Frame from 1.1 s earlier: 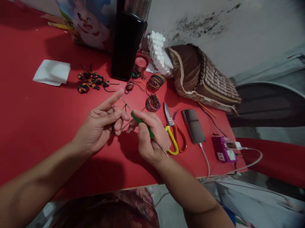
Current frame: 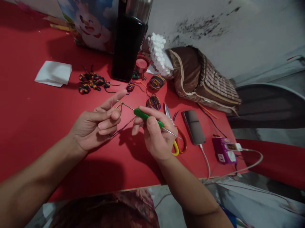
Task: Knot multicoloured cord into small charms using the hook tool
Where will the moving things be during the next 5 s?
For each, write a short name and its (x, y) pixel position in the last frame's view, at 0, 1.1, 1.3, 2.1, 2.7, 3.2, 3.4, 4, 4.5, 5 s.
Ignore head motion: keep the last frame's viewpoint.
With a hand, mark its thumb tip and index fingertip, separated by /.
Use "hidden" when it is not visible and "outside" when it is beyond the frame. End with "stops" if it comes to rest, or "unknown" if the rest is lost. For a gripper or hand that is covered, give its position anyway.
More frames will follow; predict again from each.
green-handled crochet hook: (148, 118) (154, 118) (151, 120) (144, 114) (144, 114) (142, 114) stops
multicoloured cord with knotted loop: (121, 106) (119, 107) (121, 109) (121, 107) (122, 109) (120, 110) (121, 111) (121, 111) (123, 113) (123, 113)
left hand: (117, 116)/(126, 93) (113, 108)/(123, 86) (122, 114)/(130, 90) (118, 114)/(124, 99) (119, 114)/(126, 99) (118, 116)/(125, 100) (119, 117)/(129, 96) (120, 117)/(128, 94) (126, 120)/(132, 100) (124, 114)/(132, 100)
right hand: (149, 119)/(141, 108) (155, 117)/(145, 109) (152, 120)/(143, 110) (148, 110)/(137, 107) (147, 109)/(137, 105) (146, 108)/(135, 106) (145, 109)/(135, 106) (142, 109)/(134, 107) stops

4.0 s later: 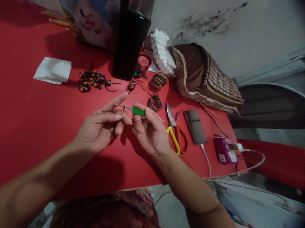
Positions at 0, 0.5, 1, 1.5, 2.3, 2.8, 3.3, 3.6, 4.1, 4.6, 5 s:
green-handled crochet hook: (142, 113) (144, 113) (143, 114) (144, 114) (143, 116) (143, 115) (145, 116) (145, 116) (145, 119) (142, 121) (142, 123)
multicoloured cord with knotted loop: (123, 110) (125, 113) (125, 112) (124, 109) (120, 107) (119, 107) (117, 105) (115, 104) (111, 108) (107, 112) (107, 115)
left hand: (121, 117)/(130, 93) (128, 120)/(135, 99) (126, 114)/(134, 99) (123, 113)/(129, 91) (118, 110)/(124, 89) (116, 111)/(122, 89) (112, 108)/(118, 82) (110, 108)/(116, 84) (106, 104)/(120, 89) (101, 109)/(120, 98) (100, 110)/(124, 98)
right hand: (145, 108)/(136, 107) (146, 109)/(138, 106) (146, 109)/(136, 107) (148, 109)/(138, 105) (147, 112)/(137, 105) (147, 112)/(137, 106) (147, 114)/(139, 106) (147, 116)/(139, 106) (147, 119)/(138, 110) (144, 121)/(134, 113) (144, 123)/(133, 115)

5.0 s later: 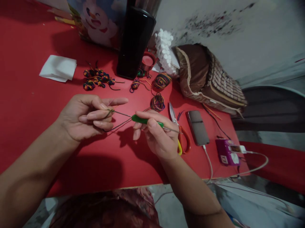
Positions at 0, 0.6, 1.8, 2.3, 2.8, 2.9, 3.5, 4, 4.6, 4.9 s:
green-handled crochet hook: (147, 122) (148, 123) (147, 113) (150, 117) (146, 118) (145, 118) (152, 123) (154, 119) stops
multicoloured cord with knotted loop: (111, 113) (112, 113) (126, 109) (131, 116) stops
left hand: (105, 108)/(128, 97) (106, 110)/(128, 103) (127, 114)/(138, 93) (135, 118)/(144, 99) (136, 120)/(144, 97) (135, 119)/(143, 98) (137, 123)/(145, 102) (133, 115)/(141, 103) (129, 113)/(134, 101) (129, 116)/(134, 103)
right hand: (148, 121)/(138, 114) (149, 124)/(140, 115) (149, 107)/(141, 104) (150, 112)/(145, 113) (143, 104)/(140, 110) (142, 104)/(139, 111) (134, 120)/(135, 116) (140, 116)/(142, 113) stops

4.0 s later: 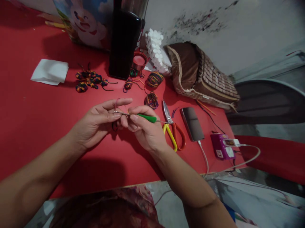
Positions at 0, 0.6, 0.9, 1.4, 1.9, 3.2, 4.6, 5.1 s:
green-handled crochet hook: (144, 117) (144, 116) (144, 116) (145, 118) (154, 117) (136, 138) (149, 125) (148, 117)
multicoloured cord with knotted loop: (125, 115) (124, 113) (123, 114) (126, 115) (125, 117) (124, 111) (119, 112) (118, 114)
left hand: (123, 114)/(131, 102) (120, 112)/(124, 100) (121, 115)/(125, 103) (125, 116)/(131, 103) (125, 114)/(130, 99) (123, 112)/(126, 92) (117, 111)/(125, 95) (114, 113)/(126, 97)
right hand: (130, 114)/(133, 112) (130, 115)/(133, 112) (130, 115)/(132, 112) (135, 111)/(133, 112) (146, 109)/(146, 116) (129, 129)/(116, 113) (137, 121)/(129, 113) (150, 105)/(134, 107)

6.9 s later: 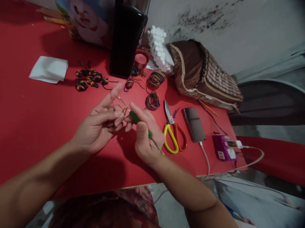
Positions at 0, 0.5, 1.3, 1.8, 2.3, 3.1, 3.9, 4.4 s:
green-handled crochet hook: (141, 125) (139, 129) (142, 124) (142, 124) (142, 121) (143, 121) (150, 125) (152, 125)
multicoloured cord with knotted loop: (125, 111) (125, 113) (118, 108) (119, 109) (122, 111) (121, 111) (125, 116) (126, 115)
left hand: (123, 113)/(127, 85) (124, 115)/(130, 89) (116, 113)/(125, 89) (118, 114)/(127, 92) (120, 114)/(128, 93) (120, 116)/(130, 95) (129, 124)/(136, 100) (126, 117)/(134, 101)
right hand: (139, 124)/(130, 104) (132, 131)/(124, 106) (144, 121)/(129, 107) (142, 122)/(129, 106) (145, 118)/(132, 104) (133, 116)/(128, 109) (128, 118)/(132, 118) (129, 118)/(133, 119)

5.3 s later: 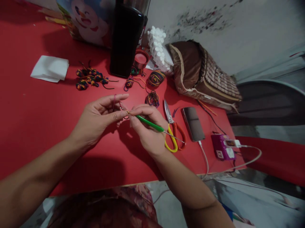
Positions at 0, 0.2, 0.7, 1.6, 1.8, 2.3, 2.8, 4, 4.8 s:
green-handled crochet hook: (150, 123) (147, 124) (144, 126) (143, 122) (144, 124) (141, 127) (135, 129) (141, 123) (143, 127)
multicoloured cord with knotted loop: (127, 113) (126, 112) (124, 113) (123, 111) (124, 111) (124, 114) (120, 115) (119, 107) (114, 107)
left hand: (130, 112)/(128, 95) (130, 111)/(125, 92) (126, 110)/(121, 91) (127, 109)/(120, 91) (126, 110)/(119, 90) (127, 112)/(119, 90) (127, 112)/(120, 93) (124, 106)/(118, 85) (119, 104)/(117, 84)
right hand: (130, 116)/(131, 116) (130, 117)/(129, 116) (129, 117)/(124, 115) (132, 116)/(124, 111) (133, 117)/(125, 112) (129, 121)/(120, 115) (123, 121)/(113, 109) (131, 120)/(123, 108) (131, 123)/(123, 111)

